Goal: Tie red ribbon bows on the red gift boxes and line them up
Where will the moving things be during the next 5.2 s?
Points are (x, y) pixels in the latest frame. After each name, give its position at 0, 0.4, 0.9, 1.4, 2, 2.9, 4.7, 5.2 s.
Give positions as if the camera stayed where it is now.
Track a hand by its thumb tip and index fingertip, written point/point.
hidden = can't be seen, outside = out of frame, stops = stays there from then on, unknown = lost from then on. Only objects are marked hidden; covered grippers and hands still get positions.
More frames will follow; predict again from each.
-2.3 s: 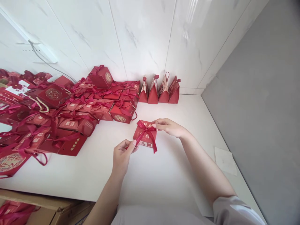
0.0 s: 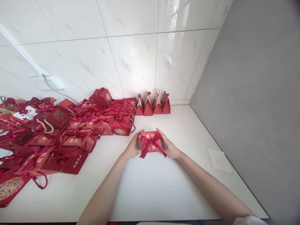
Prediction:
red gift box with printed lid and ribbon bow: (150, 142) (152, 141) (151, 145) (151, 143) (144, 124) (144, 128) (146, 129) (147, 128)
right hand: (155, 149)/(158, 128) (155, 150)/(159, 128) (155, 150)/(157, 132) (155, 153)/(155, 134) (151, 133)/(153, 123) (150, 137)/(158, 124) unknown

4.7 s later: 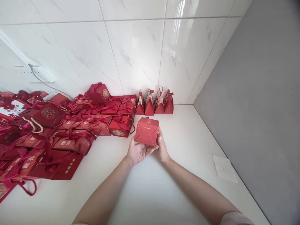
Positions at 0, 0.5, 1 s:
red gift box with printed lid and ribbon bow: (147, 132) (148, 131) (152, 138)
left hand: (136, 133)/(154, 138) (143, 140)/(148, 133) (149, 146)/(141, 128)

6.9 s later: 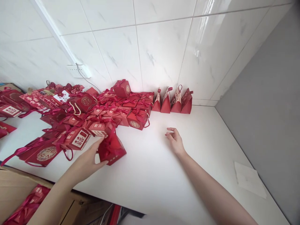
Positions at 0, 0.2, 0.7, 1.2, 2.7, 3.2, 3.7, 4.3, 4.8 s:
red gift box with plain lid and ribbon bow: (112, 149) (131, 152) (156, 128) (157, 128) (159, 132) stops
left hand: (108, 158)/(105, 137) (125, 159)/(130, 136) (149, 121)/(155, 116) (151, 125)/(154, 120) (151, 128)/(150, 131) (158, 127)/(151, 129) (159, 135)/(151, 130) (159, 136)/(152, 129) (155, 131)/(148, 132)
right hand: (168, 133)/(167, 130) (167, 132)/(167, 130) (172, 130)/(170, 128) (167, 120)/(167, 117) (156, 143)/(157, 145) (163, 150)/(165, 155) (170, 126)/(170, 130) (166, 127)/(160, 123) (169, 132)/(163, 123)

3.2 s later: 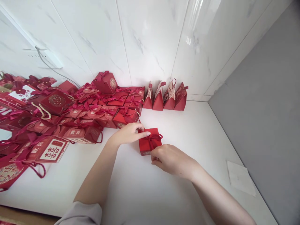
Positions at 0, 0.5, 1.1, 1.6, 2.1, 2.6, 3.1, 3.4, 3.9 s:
left hand: (149, 133)/(141, 135) (152, 143)/(142, 136) (151, 145)/(143, 135) (146, 139)/(139, 139) (145, 135)/(138, 139) (151, 141)/(140, 136) (145, 143)/(136, 150) (137, 143)/(140, 143) (134, 145)/(139, 144)
right hand: (157, 161)/(159, 167) (164, 133)/(164, 136) (159, 135)/(152, 127) (163, 141)/(156, 128) (159, 128)/(158, 137) (158, 130)/(164, 139) (158, 132)/(159, 141) (159, 132)/(163, 140) (159, 134)/(164, 140)

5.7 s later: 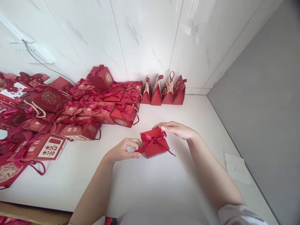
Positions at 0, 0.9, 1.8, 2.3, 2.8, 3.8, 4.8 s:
red gift box with plain lid and ribbon bow: (154, 142) (156, 145) (157, 146) (144, 146) (145, 146) (146, 146) (144, 148)
left hand: (143, 156)/(135, 158) (140, 139)/(139, 139) (153, 140)/(154, 140) (143, 139)/(142, 141) (144, 140)/(143, 141) (143, 142)/(144, 142) (136, 136)/(137, 136)
right hand: (161, 128)/(153, 130) (158, 131)/(152, 132) (159, 133)/(163, 137) (147, 136)/(150, 140) (148, 135)/(152, 139) (149, 134)/(146, 136) (151, 136)/(144, 136)

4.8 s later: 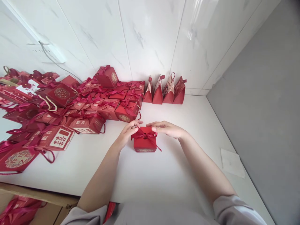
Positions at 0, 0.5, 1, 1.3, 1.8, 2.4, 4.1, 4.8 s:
red gift box with plain lid and ribbon bow: (145, 139) (145, 139) (146, 140) (147, 140) (147, 140) (147, 140) (149, 129) (150, 128)
left hand: (138, 128)/(139, 129) (139, 130)/(136, 136) (148, 134)/(139, 138) (149, 136)/(145, 137) (149, 138)/(146, 137) (140, 125)/(147, 128) (148, 140)/(140, 118) (148, 133)/(144, 117)
right hand: (152, 128)/(146, 129) (153, 131)/(151, 138) (151, 131)/(154, 137) (151, 126)/(153, 135) (151, 120)/(156, 134) (153, 120)/(156, 131) (157, 155)/(154, 148) (156, 137)/(161, 115)

